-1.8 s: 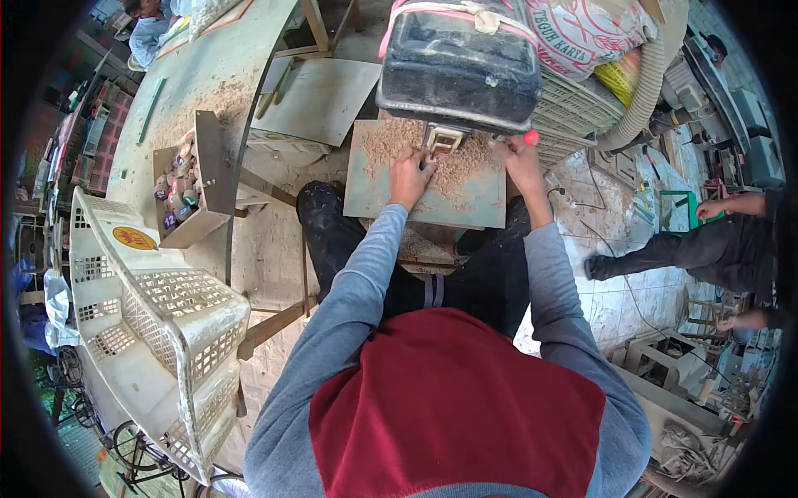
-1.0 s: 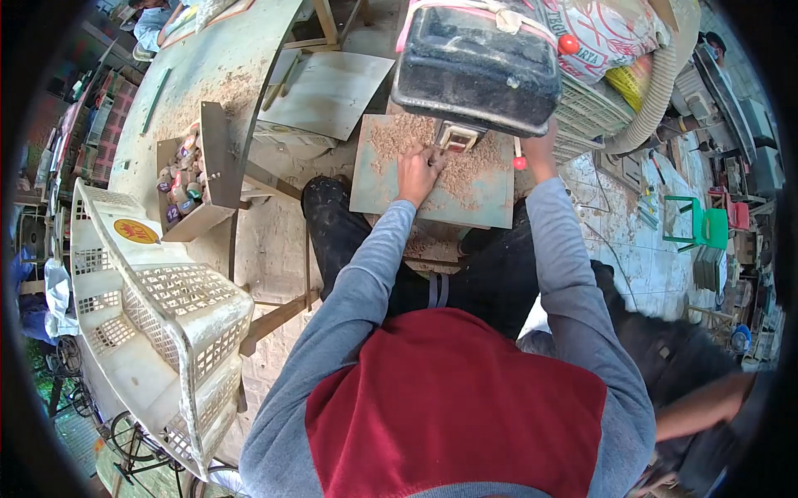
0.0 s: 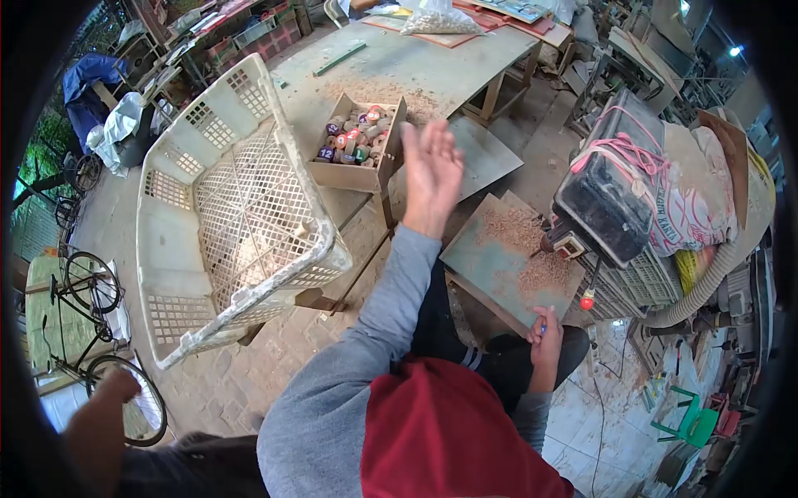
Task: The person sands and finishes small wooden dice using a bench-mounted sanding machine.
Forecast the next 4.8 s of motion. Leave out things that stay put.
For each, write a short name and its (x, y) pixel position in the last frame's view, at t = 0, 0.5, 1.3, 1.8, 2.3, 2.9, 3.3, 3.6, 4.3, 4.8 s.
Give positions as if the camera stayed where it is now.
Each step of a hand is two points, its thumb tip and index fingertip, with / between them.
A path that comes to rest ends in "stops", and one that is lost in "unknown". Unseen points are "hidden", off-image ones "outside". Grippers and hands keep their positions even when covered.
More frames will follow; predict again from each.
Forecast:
small wooden die piece: (544, 327) (520, 298) (486, 256) (510, 256) (516, 256) (516, 256) (516, 256) (517, 256) (516, 255) (482, 252)
left hand: (416, 130)/(432, 126) (513, 302)/(520, 289) (494, 262)/(495, 250) (517, 264)/(520, 253) (524, 266)/(526, 253) (524, 266)/(526, 252) (523, 265)/(525, 254) (523, 265)/(525, 254) (524, 260)/(524, 251) (485, 251)/(483, 247)
right hand: (552, 308)/(536, 311) (529, 304)/(528, 294) (539, 313)/(538, 310) (613, 310)/(602, 296) (581, 294)/(582, 286) (584, 270)/(590, 264) (586, 269)/(593, 261) (590, 260)/(599, 256) (562, 312)/(556, 305) (560, 256)/(547, 270)

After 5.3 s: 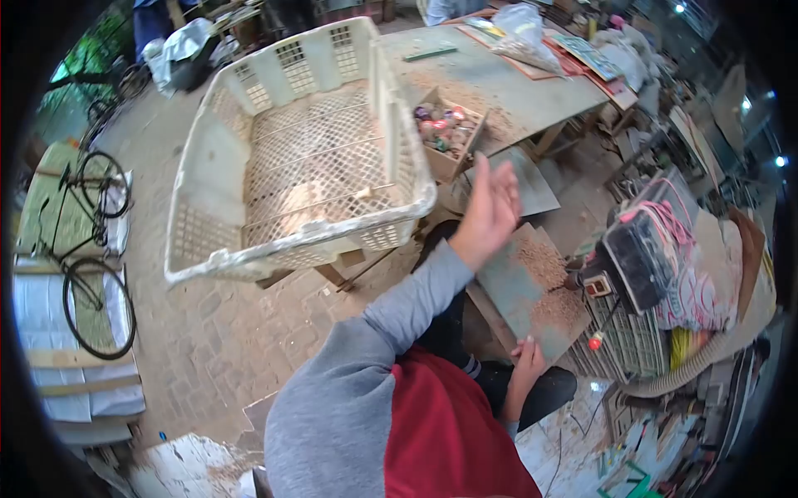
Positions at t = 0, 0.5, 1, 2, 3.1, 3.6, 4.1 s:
pile of wood shavings: (551, 286) (551, 286) (551, 286) (551, 286) (547, 302) (546, 299) (539, 307)
left hand: (480, 162)/(508, 171) (471, 290)/(476, 286) (494, 271)/(498, 271) (525, 266)/(523, 252) (551, 274)/(551, 277) (556, 264)/(552, 278) (554, 278)/(555, 275)
right hand: (531, 338)/(519, 346) (532, 363)/(529, 364) (522, 347)/(526, 345) (506, 319)/(522, 302) (567, 302)/(576, 293) (572, 294)/(568, 289) (557, 288)/(559, 288)

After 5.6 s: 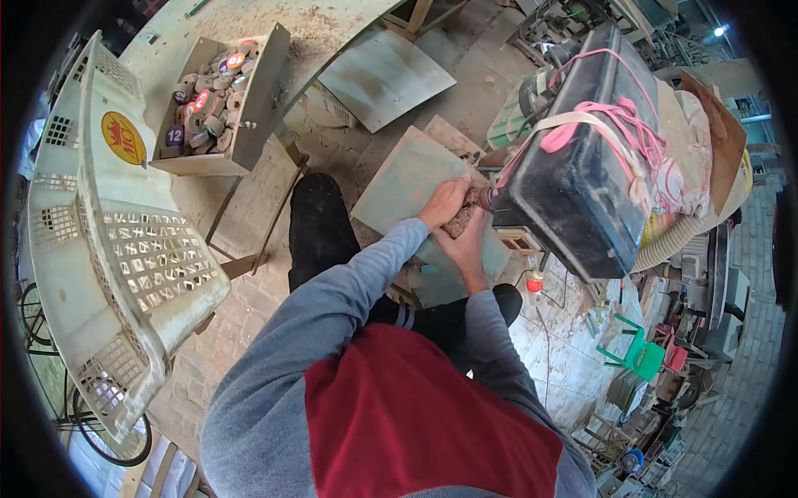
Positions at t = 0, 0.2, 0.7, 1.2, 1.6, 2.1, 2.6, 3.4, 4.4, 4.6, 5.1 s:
white plastic basket: (115, 249) (115, 249) (115, 249) (115, 249) (115, 249) (142, 231) (47, 248) (71, 263) outside outside (674, 441)
small open wooden box: (219, 105) (219, 105) (219, 105) (219, 105) (219, 105) (219, 105) (252, 83) outside outside outside (599, 488)
heap of numbered wooden pieces: (209, 102) (209, 102) (209, 102) (209, 102) (209, 102) (209, 102) (234, 85) outside outside outside (602, 488)
pile of wood shavings: (459, 219) (464, 217) (470, 200) (457, 206) (457, 206) (457, 206) (457, 206) (457, 206) hidden hidden hidden
left hand: (467, 178)/(470, 188) (464, 175)/(472, 187) (469, 179)/(471, 188) (398, 210)/(400, 218) (328, 395)/(302, 374) (188, 403)/(197, 387) (67, 374)/(74, 339) (81, 375)/(86, 356) outside outside (668, 459)/(667, 448)
right hand: (444, 219)/(468, 199) (471, 215)/(473, 201) (461, 198)/(461, 195) (500, 265)/(495, 264) (467, 322)/(460, 320) (250, 102)/(299, 123) (246, 101)/(283, 118) outside outside outside outside/(590, 494)

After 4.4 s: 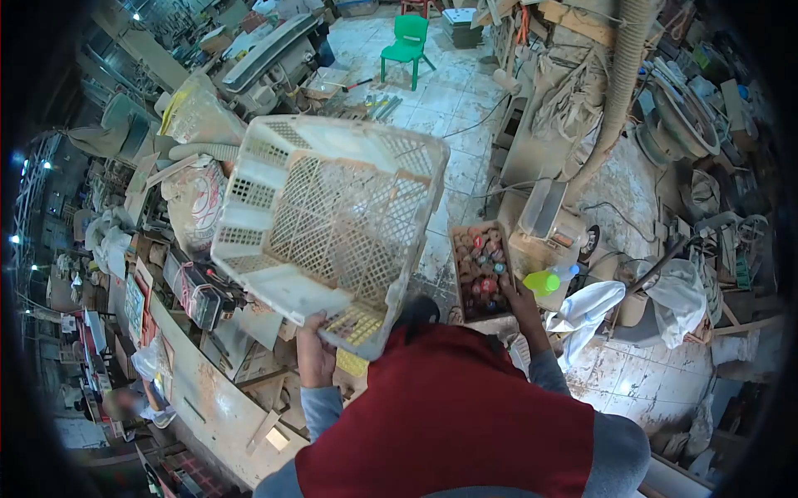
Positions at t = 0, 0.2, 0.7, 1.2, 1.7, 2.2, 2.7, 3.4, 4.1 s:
white plastic basket: (334, 227) (353, 181) (363, 42) outside outside outside outside outside outside
small open wooden box: (483, 270) (482, 223) (442, 87) (452, 30) (482, 8) outside outside outside outside
heap of numbered wooden pieces: (483, 270) (481, 222) (441, 88) (452, 30) (482, 9) outside outside outside outside
left hand: (319, 314)/(320, 307) (335, 244)/(338, 244) (346, 65)/(345, 68) outside/(376, 1) outside outside outside outside outside
right hand: (503, 283)/(501, 278) (498, 232)/(496, 233) (452, 89)/(452, 100) (462, 32)/(459, 39) (486, 7)/(485, 15) outside outside outside outside

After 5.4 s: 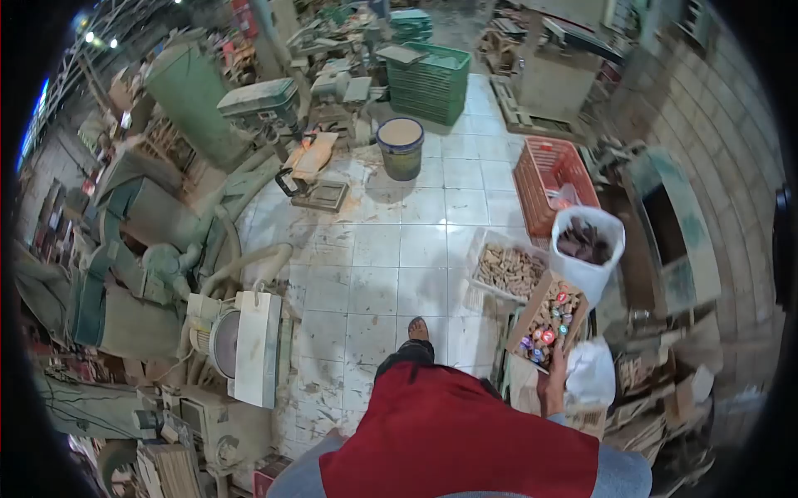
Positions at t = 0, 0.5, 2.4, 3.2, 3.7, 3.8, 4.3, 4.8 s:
small open wooden box: (547, 322) (450, 122) (396, 39) (395, 33) (400, 32) (397, 33) (345, 83) (342, 107)
heap of numbered wooden pieces: (549, 326) (461, 141) (395, 53) stops
left hand: (344, 425)/(336, 415) (329, 222)/(330, 224) (342, 101)/(341, 110) (353, 89)/(351, 96) (358, 102)/(359, 108) (357, 109)/(357, 116) (354, 118)/(344, 121) (346, 118)/(341, 126)
right hand: (560, 342)/(559, 334) (469, 124)/(457, 128) (400, 43)/(404, 36) (397, 38)/(402, 30) (404, 28)/(405, 32) (402, 29)/(403, 32) (351, 71)/(348, 82) (345, 97)/(344, 104)

